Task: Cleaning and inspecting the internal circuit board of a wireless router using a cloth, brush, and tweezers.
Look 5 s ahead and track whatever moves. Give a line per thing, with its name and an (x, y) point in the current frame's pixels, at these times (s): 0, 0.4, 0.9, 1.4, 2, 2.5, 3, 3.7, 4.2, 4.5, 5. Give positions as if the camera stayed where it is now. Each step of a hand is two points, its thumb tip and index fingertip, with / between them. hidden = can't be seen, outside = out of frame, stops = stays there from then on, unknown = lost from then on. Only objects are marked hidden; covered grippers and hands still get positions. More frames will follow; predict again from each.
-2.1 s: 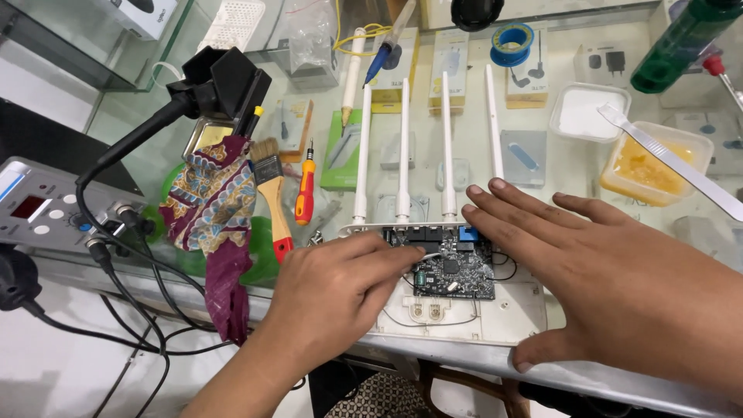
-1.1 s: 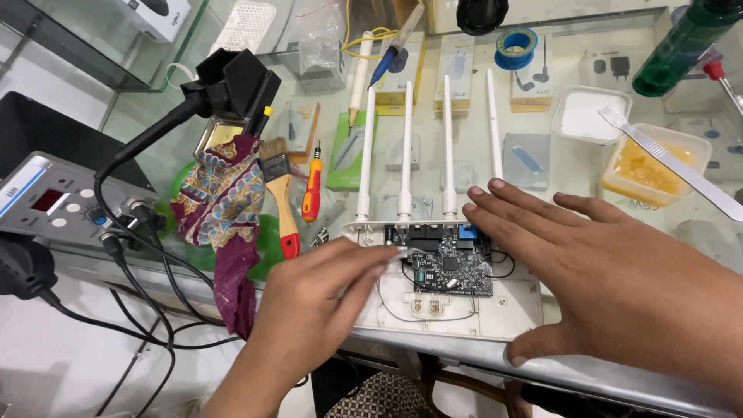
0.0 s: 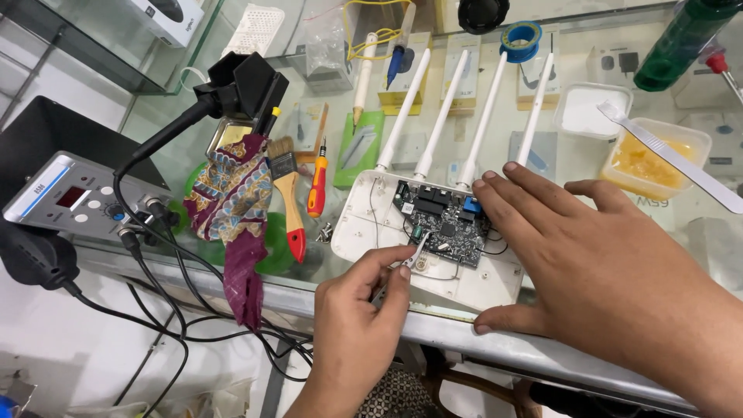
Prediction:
metal tweezers: (411, 258) (414, 254) (414, 258) (414, 256) (410, 243) (380, 245) (382, 244) (374, 239) (380, 239) (413, 237) (416, 243)
left hand: (401, 271)/(415, 251) (404, 270)/(414, 245) (404, 272)/(415, 246) (404, 272)/(415, 245) (382, 260)/(406, 235) (382, 245)/(416, 238) (389, 243)/(421, 239) (380, 239)/(410, 235) (389, 239)/(417, 236) (392, 240)/(411, 232) (388, 242)/(412, 232)
right hand: (476, 327)/(481, 185) (476, 328)/(481, 186) (479, 330)/(484, 186) (480, 330)/(483, 185) (490, 327)/(479, 188) stops

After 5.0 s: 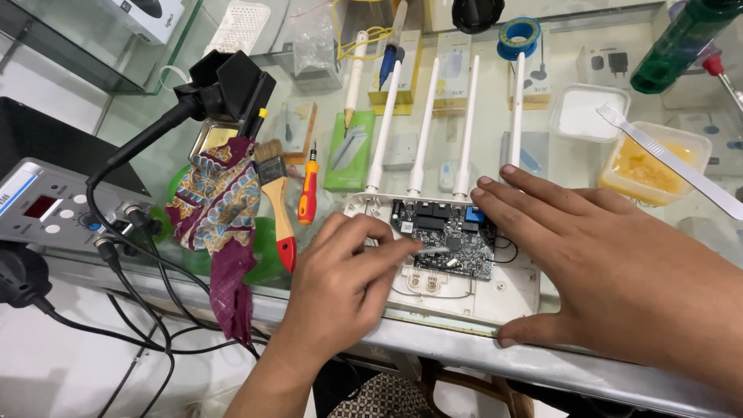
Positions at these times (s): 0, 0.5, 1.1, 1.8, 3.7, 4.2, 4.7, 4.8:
metal tweezers: (419, 252) (417, 244) (381, 226) (308, 198) (300, 106) (318, 136) stops
maroon patterned cloth: (222, 216) (222, 216) (222, 216) (222, 216) (222, 216) (248, 214) (131, 300) (268, 384)
left hand: (389, 251)/(414, 240) (388, 250)/(413, 239) (357, 241)/(372, 219) (296, 231)/(316, 230) (297, 138)/(296, 138) (223, 196)/(221, 199) outside outside
right hand: (496, 339)/(479, 191) (497, 338)/(477, 191) (494, 329)/(473, 188) outside unknown

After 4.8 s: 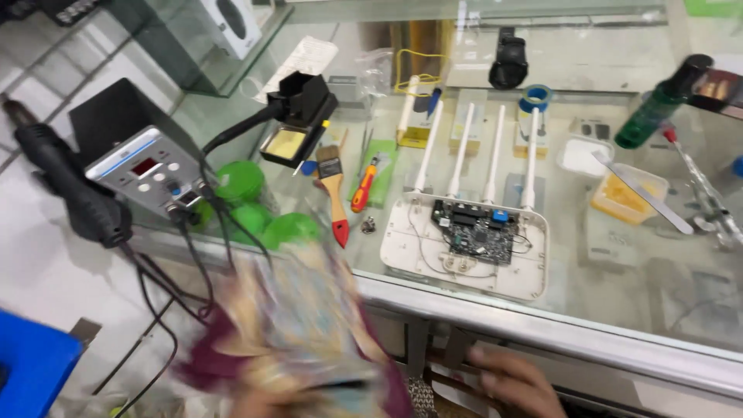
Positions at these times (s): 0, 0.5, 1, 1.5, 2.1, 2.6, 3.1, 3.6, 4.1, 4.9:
maroon patterned cloth: (300, 334) (394, 373) (372, 220) (391, 215) (385, 230) (407, 217) (407, 223) (394, 216) (383, 209) (386, 239)
left hand: (314, 406)/(325, 389) (363, 344)/(378, 349) (347, 250)/(379, 224) (387, 227)/(404, 214) (383, 235)/(403, 223) (409, 227)/(423, 220) (425, 238)/(419, 238) (384, 220)/(415, 225) (375, 219)/(408, 218) (374, 241)/(407, 243)
right hand: outside/(482, 380) outside/(415, 404) (445, 300)/(447, 185) (454, 299)/(451, 196) (454, 298)/(449, 195) (456, 299)/(450, 197) stops

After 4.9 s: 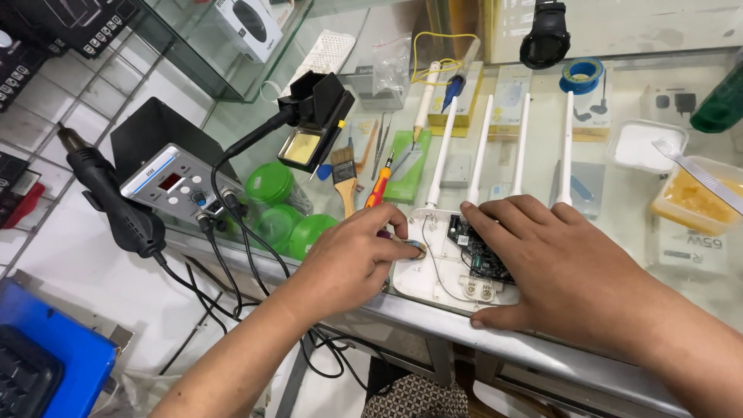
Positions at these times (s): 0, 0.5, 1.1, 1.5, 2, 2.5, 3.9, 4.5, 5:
maroon patterned cloth: (406, 245) (422, 245) (412, 268) (421, 284) (412, 281) (391, 260) (401, 271) (434, 264) (440, 260)
left hand: (384, 252)/(420, 255) (409, 255)/(433, 253) (401, 275)/(427, 272) (409, 298)/(424, 295) (395, 300)/(426, 290) (375, 278)/(407, 275) (389, 293)/(398, 292) (421, 283)/(448, 274) (425, 273)/(462, 273)

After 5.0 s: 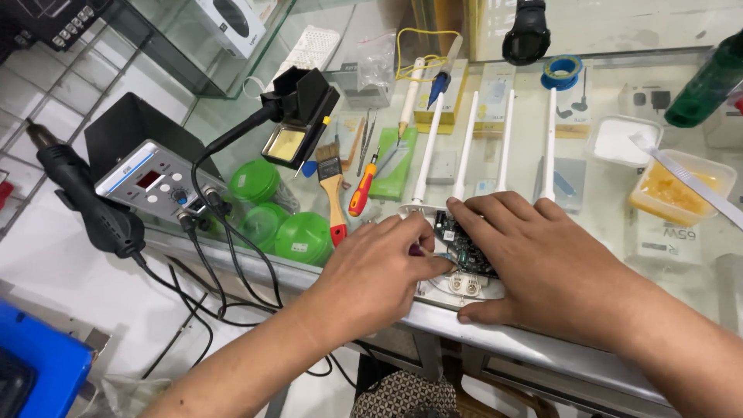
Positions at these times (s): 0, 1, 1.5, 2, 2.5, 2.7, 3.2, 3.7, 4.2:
maroon patterned cloth: (427, 254) (453, 280) (417, 257) (427, 283) (437, 287) (414, 268) (413, 274) (396, 260) (400, 248)
left hand: (413, 267)/(449, 267) (441, 292)/(425, 294) (405, 278)/(434, 281) (421, 300)/(437, 300) (427, 300)/(457, 306) (416, 294)/(431, 294) (406, 287)/(425, 289) (392, 275)/(411, 275) (381, 248)/(401, 242)

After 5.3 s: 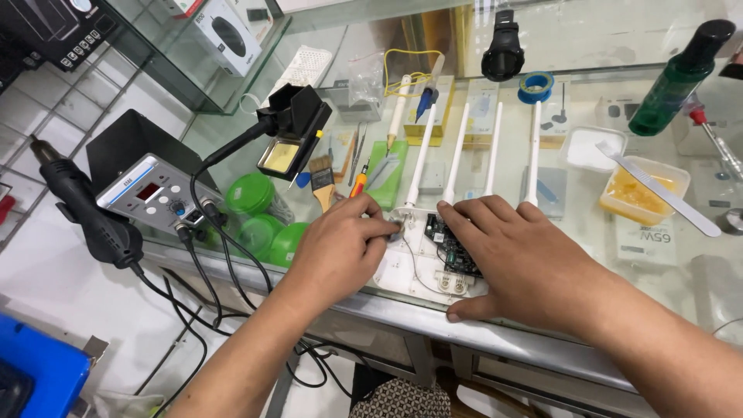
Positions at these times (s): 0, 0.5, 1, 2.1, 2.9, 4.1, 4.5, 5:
maroon patterned cloth: (392, 228) (399, 228) (406, 228) outside (565, 303) (503, 288) (536, 305) (554, 318)
left hand: (380, 235)/(400, 230) (416, 235)/(419, 230) (392, 246)/(402, 244) (385, 404)/(405, 392) (506, 338)/(546, 198) (503, 332)/(545, 216) stops
right hand: (451, 318)/(442, 207) (450, 317)/(443, 206) (452, 318)/(446, 206) (462, 295)/(444, 236) (574, 320)/(587, 287) (526, 313)/(501, 286) (547, 310)/(529, 286) (549, 268)/(518, 268)

